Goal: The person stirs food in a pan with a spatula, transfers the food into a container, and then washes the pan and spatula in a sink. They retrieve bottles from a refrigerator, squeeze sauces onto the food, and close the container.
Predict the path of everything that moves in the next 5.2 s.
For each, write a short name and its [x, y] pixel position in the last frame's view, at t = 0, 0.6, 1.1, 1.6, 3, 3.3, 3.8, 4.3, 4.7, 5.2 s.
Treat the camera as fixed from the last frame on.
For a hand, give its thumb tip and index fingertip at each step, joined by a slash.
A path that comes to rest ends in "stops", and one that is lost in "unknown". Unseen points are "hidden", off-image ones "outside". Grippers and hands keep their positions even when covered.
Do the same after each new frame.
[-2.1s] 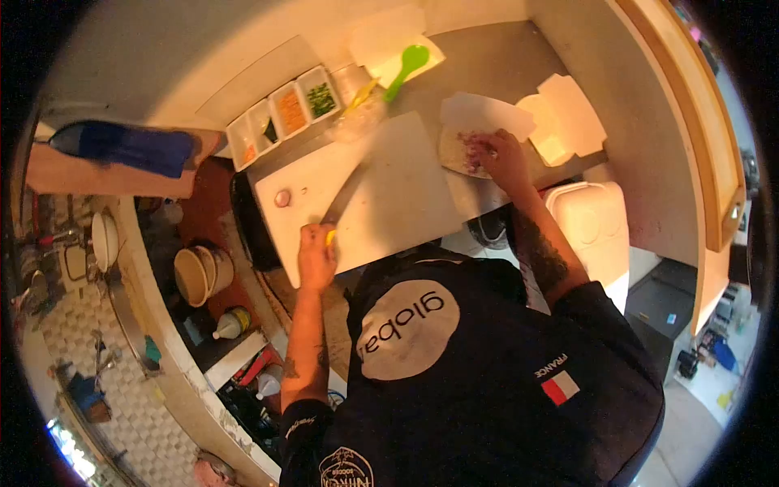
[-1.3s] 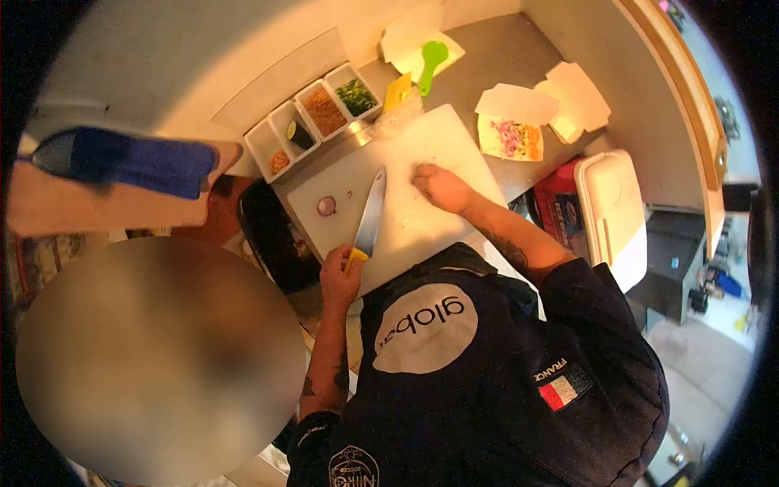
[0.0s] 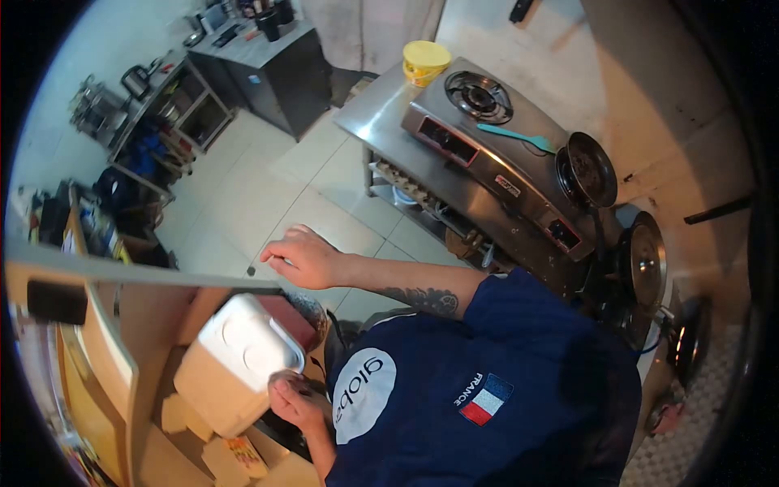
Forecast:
black frying pan: [587, 170] [587, 170] [595, 173] [521, 168] outside [240, 486] outside [204, 448] [222, 451] [231, 436]
teal spatula: [517, 136] [517, 136] [534, 144] [528, 154] outside outside outside outside outside [221, 483]
browned minced meat: hidden [585, 172] [585, 172] [507, 192] outside [267, 481] [211, 486] [228, 448] [245, 452] [254, 436]
left hand: [278, 381]/[296, 386] [352, 59]/[353, 57] [515, 145]/[520, 137] [500, 182]/[517, 155] outside outside outside outside outside [222, 481]/[216, 478]
right hand: [276, 262]/[271, 262] [457, 138]/[452, 135] [595, 224]/[588, 230] [562, 271]/[555, 273] [300, 479]/[302, 471] [280, 472]/[283, 465] [230, 486]/[235, 482] [275, 480]/[274, 473] outside/[290, 486] outside

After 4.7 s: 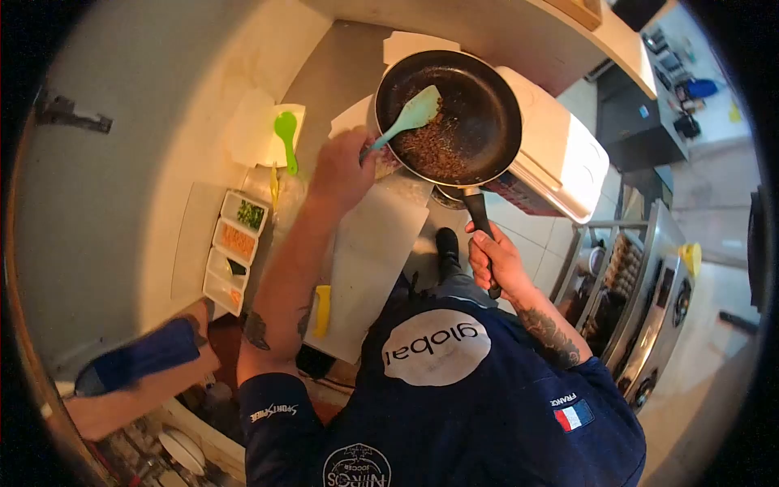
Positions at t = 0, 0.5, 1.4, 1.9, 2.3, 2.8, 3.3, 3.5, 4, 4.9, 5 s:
black frying pan: [448, 118] [487, 137] [451, 134] [449, 153] [467, 185] [441, 185] [454, 191] [459, 199] [467, 203] [468, 197] [464, 193]
teal spatula: [394, 129] [437, 113] [411, 131] [371, 130] [384, 206] [395, 209] [380, 209] [364, 207] [361, 189] [358, 179] [361, 178]
browned minced meat: [431, 149] [468, 164] [436, 170] [438, 182] [458, 217] [451, 194] [431, 191] [409, 175] [396, 164] stops
left hand: [370, 150]/[371, 140] [335, 109]/[326, 101] [379, 165]/[370, 140] [318, 148]/[333, 132] [353, 202]/[362, 196] [359, 223]/[365, 216] [345, 230]/[350, 220] [339, 231]/[341, 221] [336, 215]/[335, 205] [337, 220]/[335, 204] [340, 222]/[339, 207]
right hand: [478, 231]/[468, 229] [500, 265]/[488, 260] [474, 253]/[469, 249] [498, 259]/[491, 258] [515, 269]/[521, 277] [495, 283]/[487, 281] [503, 283]/[500, 280] [512, 288]/[508, 286] [520, 290]/[515, 288] [519, 285]/[515, 282] [516, 282]/[511, 280]

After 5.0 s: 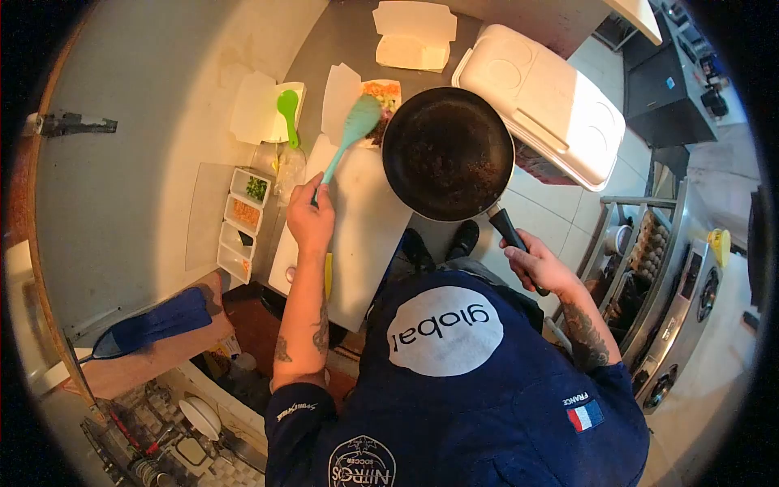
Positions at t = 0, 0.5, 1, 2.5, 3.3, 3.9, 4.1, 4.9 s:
black frying pan: [448, 153] [438, 138] [422, 134] [431, 98] [438, 135] [435, 133] [442, 142] [471, 154]
teal spatula: [343, 145] [391, 173] [360, 156] [400, 145] [398, 187] [396, 178] [378, 177] [348, 161]
browned minced meat: [379, 131] hidden hidden [440, 144] [453, 180] [439, 150] [413, 144] [378, 132]
left hand: [324, 189]/[323, 175] [353, 206]/[357, 195] [300, 169]/[316, 151] [337, 202]/[360, 166] [364, 199]/[366, 195] [363, 205]/[365, 198] [348, 211]/[349, 202] [336, 192]/[332, 184]
right hand: [507, 250]/[504, 248] [501, 239]/[497, 237] [497, 239]/[493, 237] [492, 222]/[489, 215] [494, 243]/[489, 241] [493, 246]/[490, 240] [500, 252]/[497, 246] [532, 261]/[528, 255]

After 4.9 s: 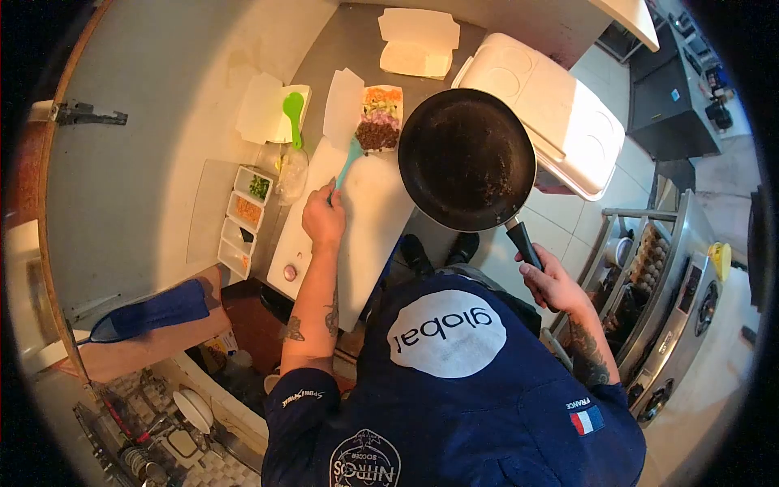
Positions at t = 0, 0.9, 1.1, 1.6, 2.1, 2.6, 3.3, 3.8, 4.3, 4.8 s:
black frying pan: [466, 159] [468, 148] [469, 144] [476, 127] [459, 117] [423, 114] [414, 126] [414, 131] [472, 91] [474, 98]
teal spatula: [348, 163] [350, 160] [348, 160] [359, 163] [353, 155] [409, 138] [356, 158] [415, 168] [334, 154] [338, 151]
browned minced meat: [377, 136] [360, 146] stops
left hand: [335, 193]/[331, 186] [335, 207]/[336, 185] [330, 209]/[333, 187] [337, 200]/[346, 181] [323, 192]/[324, 177] [365, 165]/[371, 151] [311, 150]/[324, 148] [381, 194]/[387, 185] [308, 184]/[309, 172] [309, 177]/[315, 160]
right hand: [522, 267]/[519, 261] [526, 255]/[522, 251] [528, 254]/[524, 249] [532, 242]/[528, 237] [514, 230]/[509, 226] [490, 230]/[486, 225] [487, 229]/[482, 225] [472, 244]/[471, 239] [514, 217]/[511, 213] [514, 221]/[510, 218]

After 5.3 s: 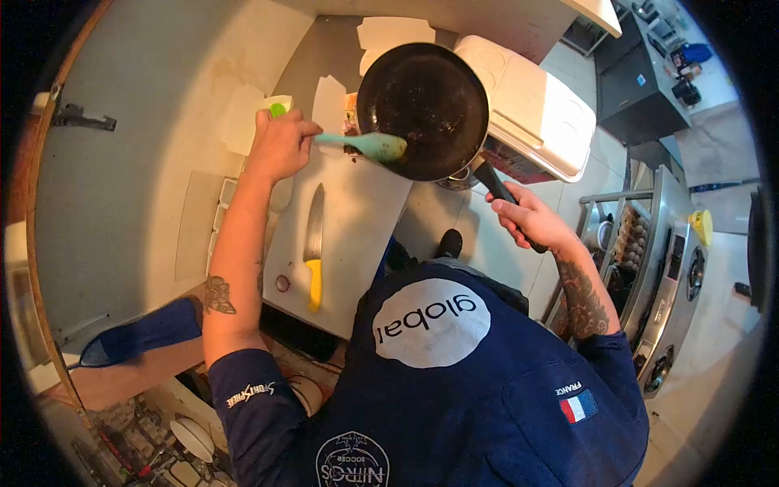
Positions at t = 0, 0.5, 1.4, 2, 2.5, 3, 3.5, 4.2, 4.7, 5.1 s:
black frying pan: [422, 112] [419, 119] [423, 100] [397, 119] [404, 116] [413, 104] [449, 81] [401, 76] [362, 75] [355, 88]
teal spatula: [346, 140] [413, 175] [383, 119] [388, 122] [324, 141] [415, 164] [338, 136] [328, 149] [334, 134] [370, 139]
left hand: [307, 137]/[317, 132] [382, 200]/[386, 193] [344, 140]/[350, 132] [345, 110]/[363, 103] [286, 139]/[290, 134] [384, 191]/[384, 190] [320, 169]/[321, 168] [311, 181]/[307, 178] [321, 158]/[324, 143] [377, 163]/[371, 149]
right hand: [495, 204]/[492, 203] [472, 212]/[470, 212] [486, 204]/[481, 201] [474, 220]/[474, 214] [482, 213]/[478, 209] [474, 205]/[470, 202] [496, 186]/[490, 185] [452, 178]/[456, 171] [432, 165]/[439, 152] [425, 172]/[432, 154]

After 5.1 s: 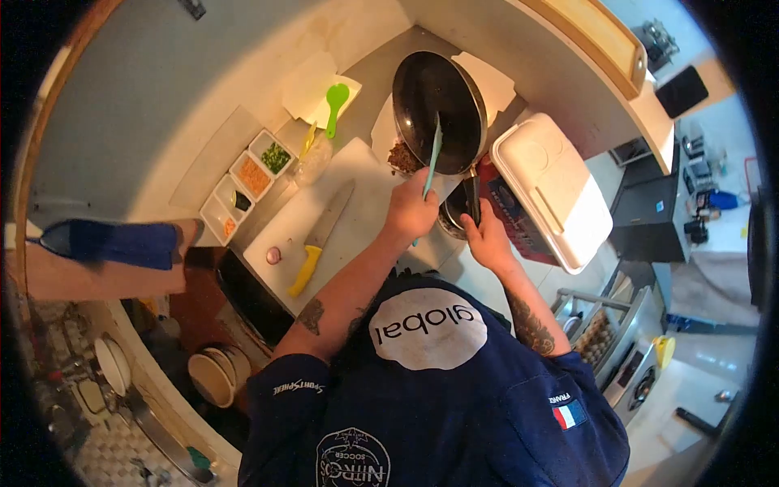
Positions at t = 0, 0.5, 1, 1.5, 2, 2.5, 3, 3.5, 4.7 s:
black frying pan: [439, 113] [440, 115] [430, 128] [432, 128] [471, 137] [541, 158] [556, 179] [571, 183] [190, 471]
teal spatula: [432, 164] [435, 179] [409, 181] [418, 185] [474, 161] [518, 185] [534, 202] [549, 208] [195, 470]
left hand: [428, 189]/[427, 173] [436, 201]/[429, 179] [412, 207]/[404, 185] [420, 211]/[413, 188] [470, 204]/[466, 168] [398, 174]/[389, 169] [407, 160]/[402, 156] [409, 136]/[413, 139] outside
right hand: [464, 216]/[475, 202] [472, 219]/[480, 205] [469, 230]/[479, 214] [469, 232]/[479, 216] [485, 238]/[475, 234] [532, 274]/[523, 263] [541, 289]/[531, 279] [553, 294]/[544, 283] [181, 433]/[186, 429]

